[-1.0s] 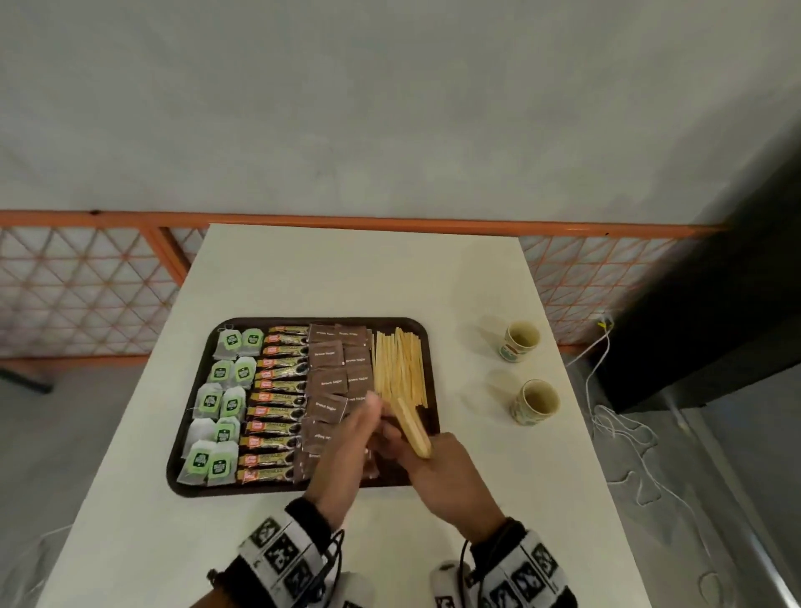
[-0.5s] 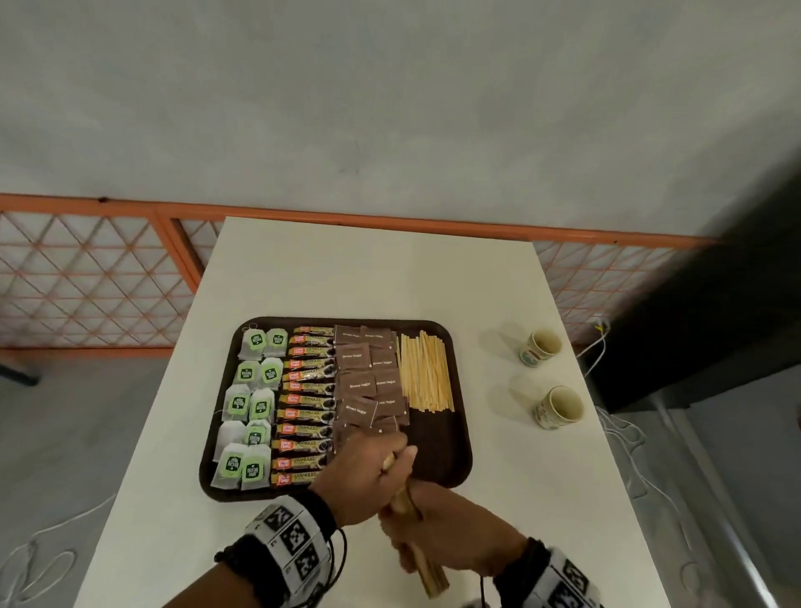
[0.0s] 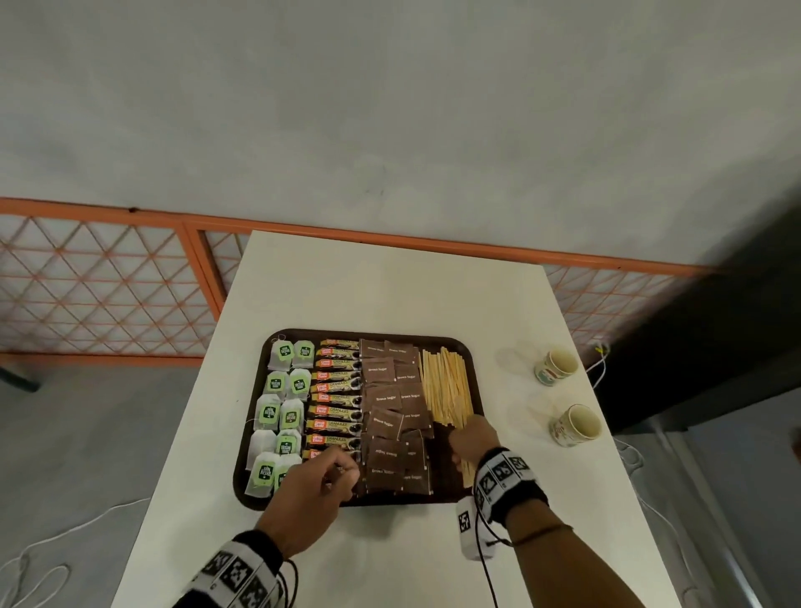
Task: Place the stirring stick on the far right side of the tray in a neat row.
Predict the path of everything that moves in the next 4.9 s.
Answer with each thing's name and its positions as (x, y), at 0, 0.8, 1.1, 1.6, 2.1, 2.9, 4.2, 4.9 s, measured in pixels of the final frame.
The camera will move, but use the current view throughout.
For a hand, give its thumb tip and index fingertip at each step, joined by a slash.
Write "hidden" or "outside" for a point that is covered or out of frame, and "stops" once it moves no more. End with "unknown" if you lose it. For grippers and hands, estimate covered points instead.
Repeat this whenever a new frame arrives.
bundle of wooden stirring sticks: (466, 456) (448, 453) (404, 407) stops
dark brown tray of tea bags and sachets: (362, 415) (362, 415) (362, 415) (348, 425) (327, 396) (333, 371) (318, 366) (318, 366)
left hand: (354, 471)/(357, 479) (340, 475)/(337, 486) (243, 438)/(241, 448) (214, 470)/(208, 473) (191, 433)/(186, 434) (204, 401)/(204, 408) (418, 330)/(398, 343) (574, 384)/(572, 351)
right hand: (453, 437)/(456, 437) (449, 438)/(451, 436) (493, 445)/(501, 444) (468, 482)/(466, 475) (433, 447)/(434, 441) (434, 419)/(431, 416) (551, 500)/(561, 512) (556, 436)/(573, 413)

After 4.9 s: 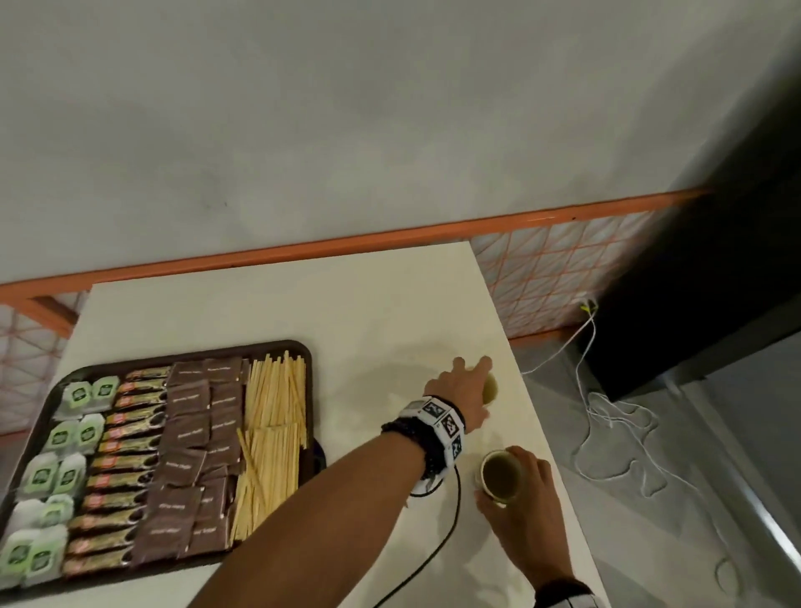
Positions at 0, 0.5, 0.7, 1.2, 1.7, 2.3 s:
dark brown tray of tea bags and sachets: (169, 456) (169, 456) (169, 456) (169, 456) (192, 450) (209, 449)
patterned paper cup: (483, 390) (346, 380) (326, 381) stops
patterned paper cup: (499, 478) (456, 525) (422, 527) (342, 459) (336, 458) (347, 453)
left hand: (488, 418)/(486, 369) (353, 403)/(351, 367) (332, 404)/(330, 364) (256, 410)/(251, 390) outside outside
right hand: (466, 499)/(491, 459) (425, 559)/(444, 507) (390, 558)/(412, 508) (318, 480)/(339, 441) (312, 492)/(332, 446) (316, 489)/(346, 450)

